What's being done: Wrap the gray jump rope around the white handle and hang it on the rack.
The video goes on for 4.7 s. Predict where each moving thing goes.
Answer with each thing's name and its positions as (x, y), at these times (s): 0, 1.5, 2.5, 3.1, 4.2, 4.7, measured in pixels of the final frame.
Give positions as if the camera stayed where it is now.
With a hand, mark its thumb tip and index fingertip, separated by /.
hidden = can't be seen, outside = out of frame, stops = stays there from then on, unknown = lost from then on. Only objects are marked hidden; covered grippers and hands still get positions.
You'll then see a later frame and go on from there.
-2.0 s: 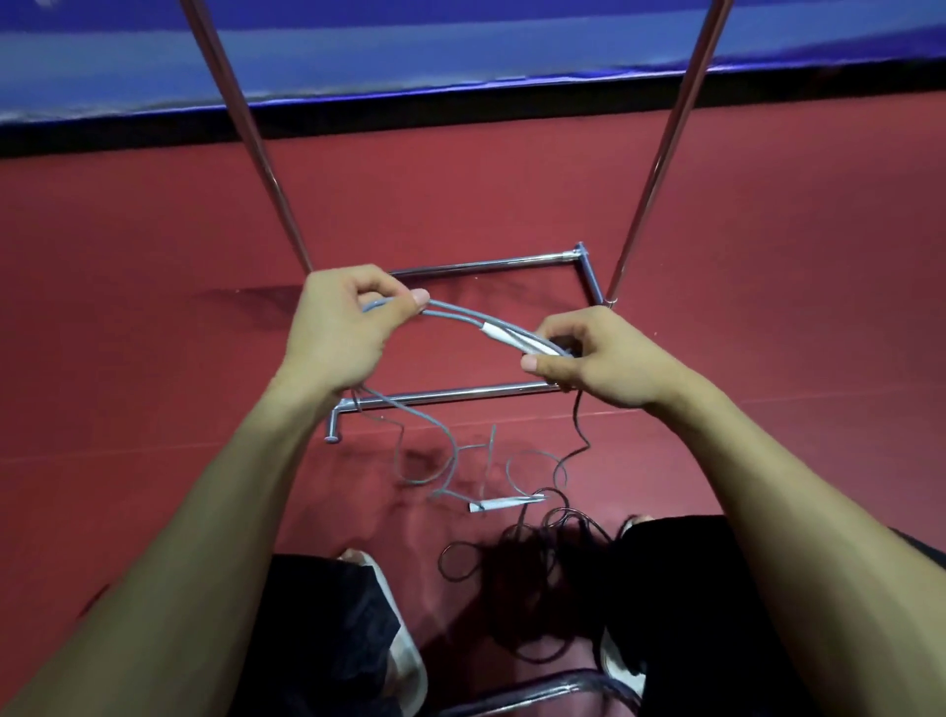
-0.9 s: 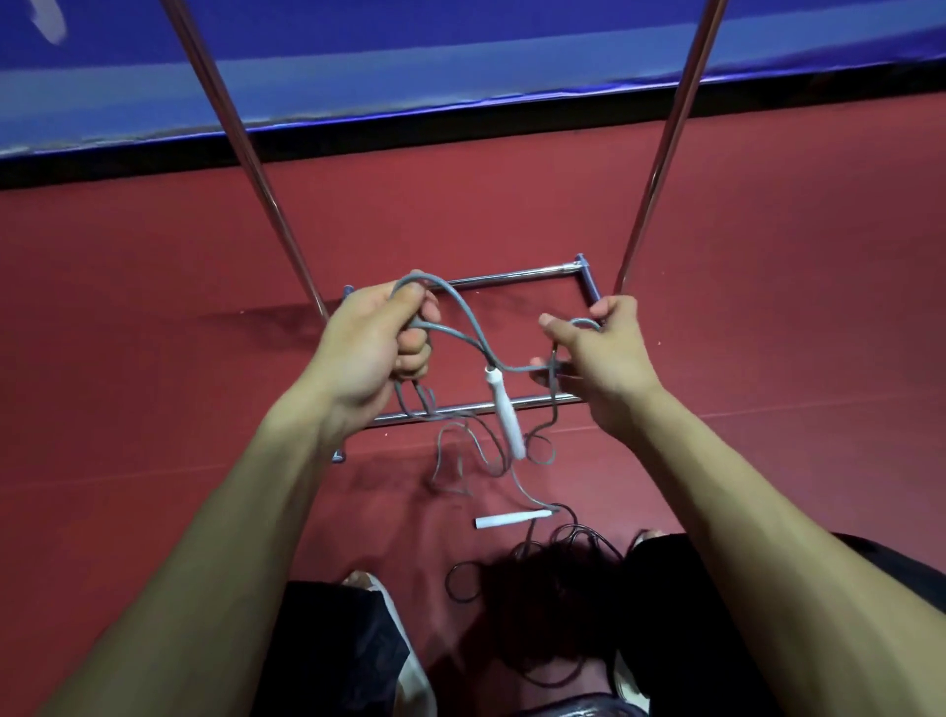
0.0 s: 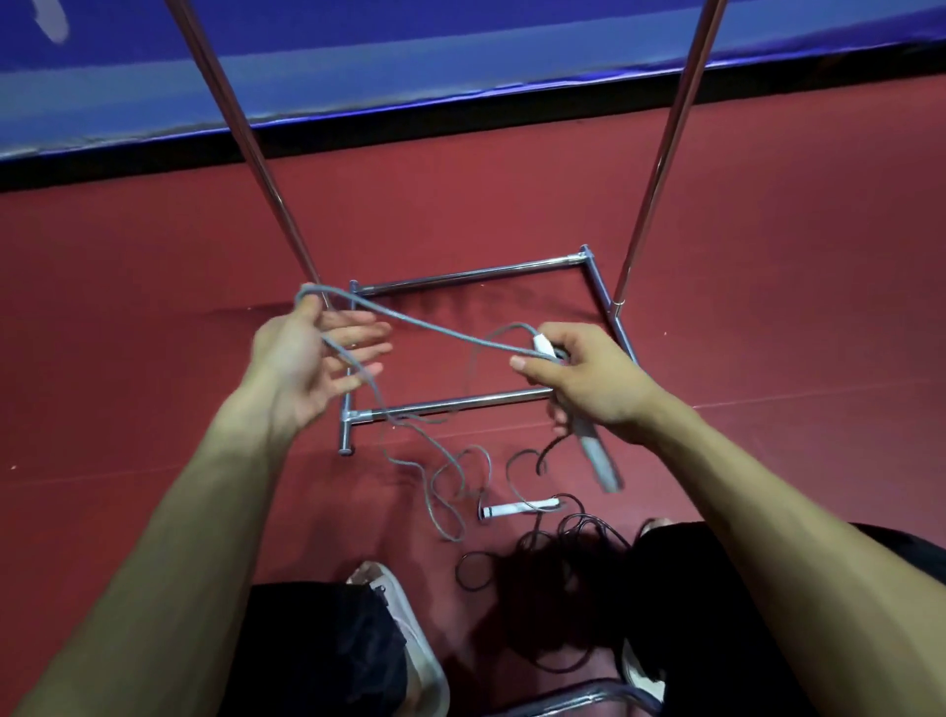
gray jump rope with white handles: (544, 352) (506, 344) (516, 350) (563, 330) (528, 356) (539, 362)
left hand: (312, 295)/(371, 323) (475, 327)/(461, 312) (490, 343)/(483, 375) (303, 279)/(296, 311) (401, 296)/(386, 290) (506, 351)/(523, 334)
right hand: (510, 365)/(533, 368) (507, 358)/(519, 361) (505, 362)/(522, 375) (559, 344)/(593, 357) (529, 375)/(542, 388) (534, 377)/(553, 388)

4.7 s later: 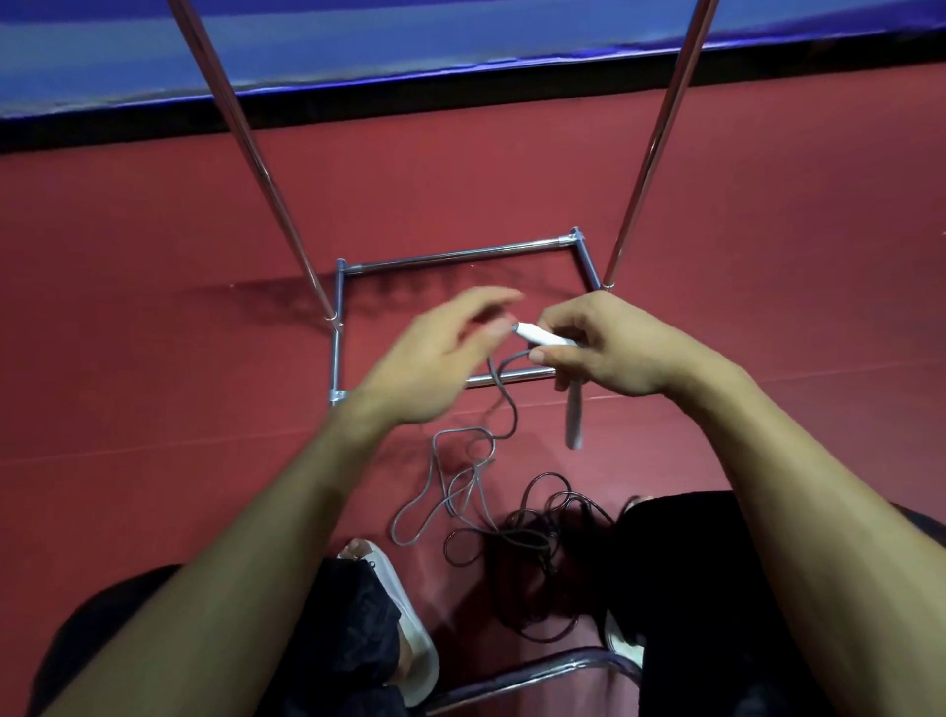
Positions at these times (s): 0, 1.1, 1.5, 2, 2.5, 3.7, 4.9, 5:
gray jump rope with white handles: (535, 337) (528, 344) (518, 347) (503, 329) (514, 330) (532, 291) (522, 267) (510, 261)
left hand: (503, 325)/(519, 309) (460, 371)/(454, 344) (506, 328)/(496, 354) (474, 300)/(476, 319) (471, 284)/(484, 317) (479, 271)/(488, 291) (453, 251)/(451, 289) (440, 248)/(449, 276)
right hand: (529, 353)/(548, 363) (527, 357)/(542, 367) (519, 363)/(529, 365) (525, 334)/(513, 341) (531, 336)/(533, 351) (560, 263)/(577, 261) (453, 335)/(453, 329) (461, 343)/(472, 344)

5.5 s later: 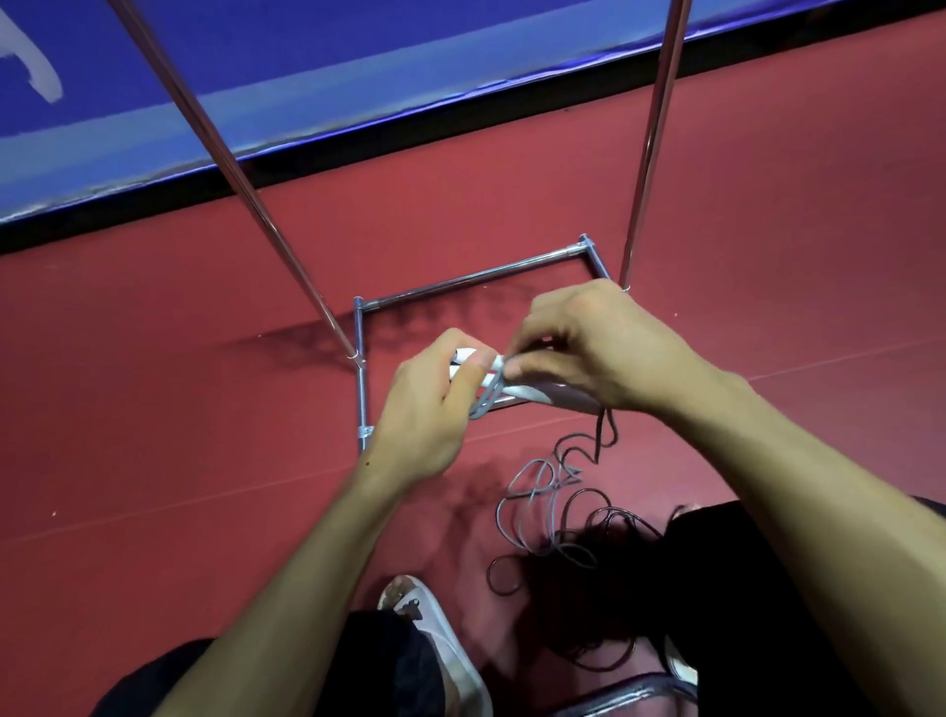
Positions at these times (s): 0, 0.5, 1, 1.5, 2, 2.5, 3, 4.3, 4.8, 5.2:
gray jump rope with white handles: (510, 386) (535, 404) (491, 295) (478, 314) (469, 347) (514, 390) (462, 296) (454, 392) (476, 389) (475, 332)
left hand: (482, 349)/(496, 370) (477, 339)/(481, 377) (414, 295)/(443, 314) (423, 294)/(431, 326) (435, 318)/(437, 342) (456, 335)/(460, 370) (379, 310)/(410, 317) (408, 337)/(404, 372) (397, 323)/(409, 359) (390, 304)/(423, 324)
right hand: (496, 368)/(501, 366) (509, 357)/(512, 366) (475, 337)/(466, 347) (462, 342)/(454, 377) (472, 353)/(477, 350) (488, 349)/(505, 346) (466, 328)/(464, 347) (475, 383)/(481, 377) (477, 361)/(477, 356) (474, 350)/(490, 328)

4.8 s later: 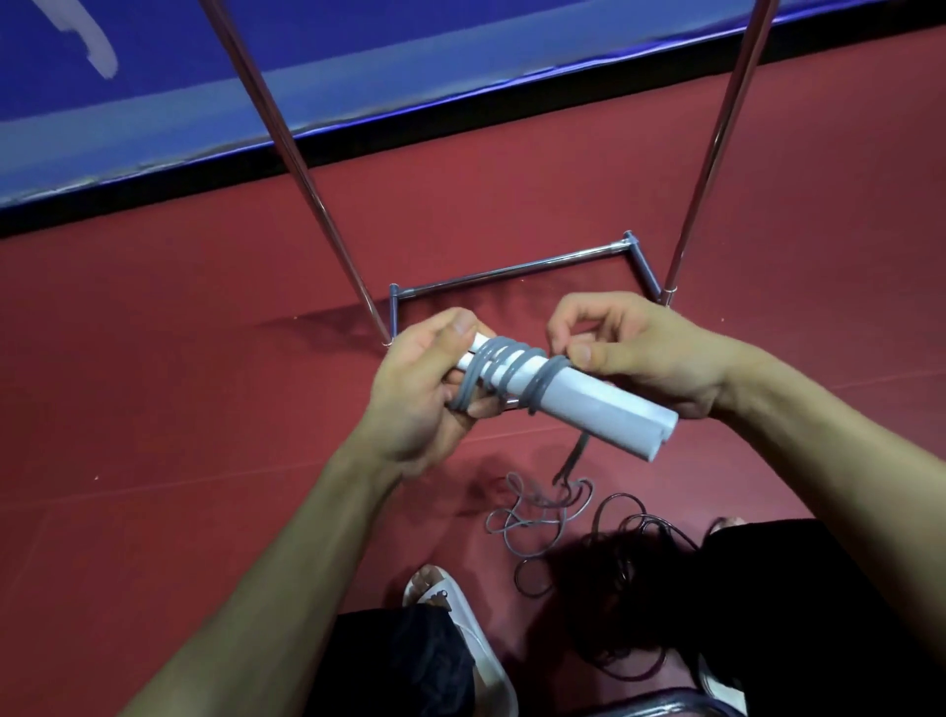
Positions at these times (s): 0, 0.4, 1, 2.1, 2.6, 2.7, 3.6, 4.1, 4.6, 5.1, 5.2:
gray jump rope with white handles: (559, 389) (553, 328) (526, 298) (522, 401) (533, 384) (537, 363) (453, 299) (476, 335) (480, 383) (486, 416) (483, 409)
left hand: (476, 315)/(484, 353) (467, 295)/(496, 317) (448, 265)/(458, 310) (477, 345)/(475, 377) (439, 319)/(456, 361) (442, 319)/(473, 349) (368, 307)/(388, 323) (420, 310)/(422, 335) (432, 337)/(428, 366) (435, 357)/(432, 392) (429, 349)/(432, 386)
right hand: (571, 361)/(562, 354) (547, 347)/(576, 326) (543, 318)/(528, 354) (561, 392)/(563, 388) (535, 366)/(562, 358) (528, 355)/(560, 345) (495, 348)/(516, 357) (513, 360)/(539, 382) (532, 391)/(559, 392) (546, 425)/(548, 419) (549, 408)/(552, 409)

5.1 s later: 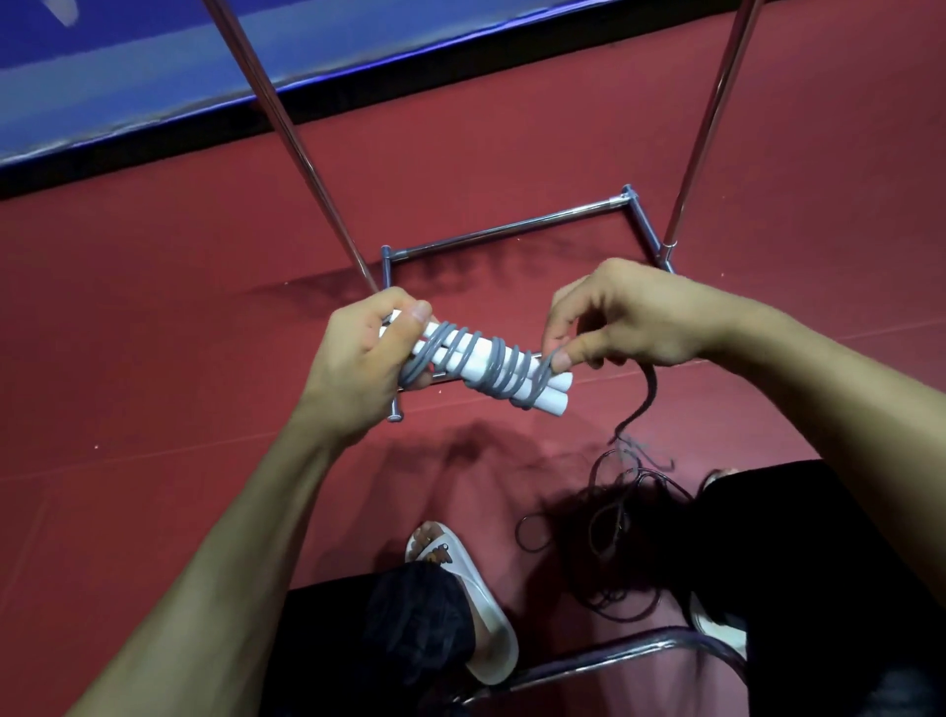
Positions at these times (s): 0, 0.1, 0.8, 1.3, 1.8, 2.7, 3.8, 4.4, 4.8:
gray jump rope with white handles: (482, 362) (479, 354) (467, 307) (486, 330) (483, 316) (476, 278) (491, 292) (490, 283) (480, 278)
left hand: (427, 301)/(425, 339) (421, 292)/(425, 331) (380, 255)/(395, 295) (412, 268)/(419, 309) (399, 263)/(420, 300) (380, 223)/(403, 264) (396, 234)/(429, 281) (387, 236)/(412, 267) (377, 235)/(404, 266)
right hand: (543, 370)/(546, 364) (547, 352)/(549, 352) (534, 283)/(522, 280) (552, 313)/(548, 301) (550, 297)/(551, 287) (536, 262)/(546, 248) (532, 241)/(560, 248) (525, 258)/(546, 253) (509, 236)/(525, 250)

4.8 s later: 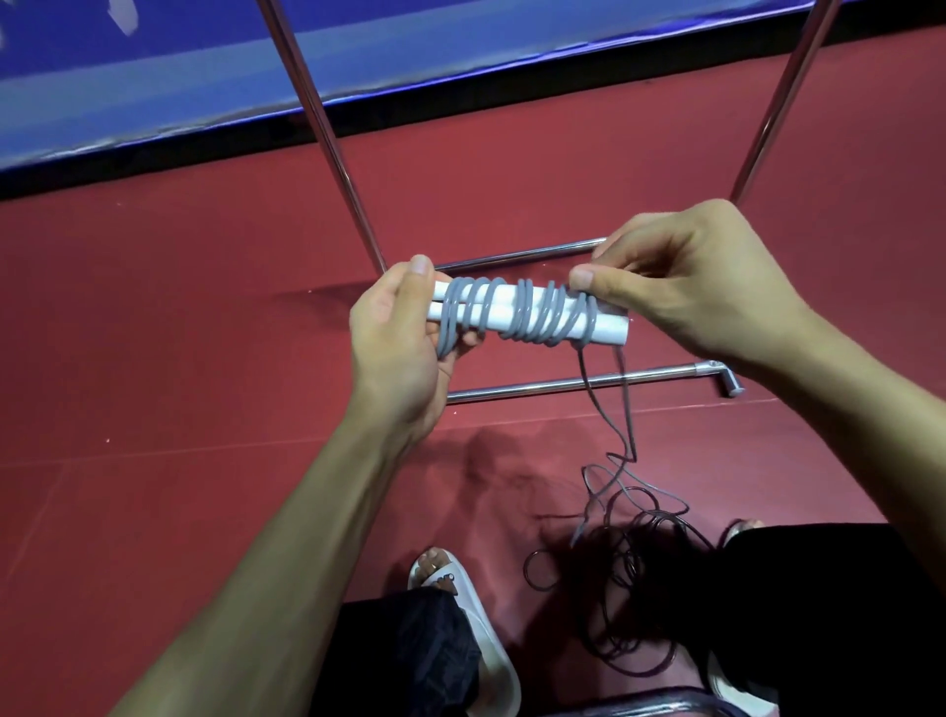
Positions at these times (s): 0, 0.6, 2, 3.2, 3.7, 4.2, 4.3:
gray jump rope with white handles: (526, 310) (515, 304) (522, 330) (557, 310) (453, 269) (532, 348) (536, 354)
left hand: (424, 259)/(450, 293) (446, 255)/(466, 294) (466, 271)/(477, 304) (483, 248)/(477, 280) (372, 227)/(382, 258) (497, 281)/(492, 311) (495, 275)/(494, 310)
right hand: (562, 271)/(575, 285) (512, 338)/(520, 265) (527, 318)/(483, 306) (558, 306)/(580, 303) (514, 356)/(549, 392) (567, 333)/(577, 328) (575, 345)/(586, 348)

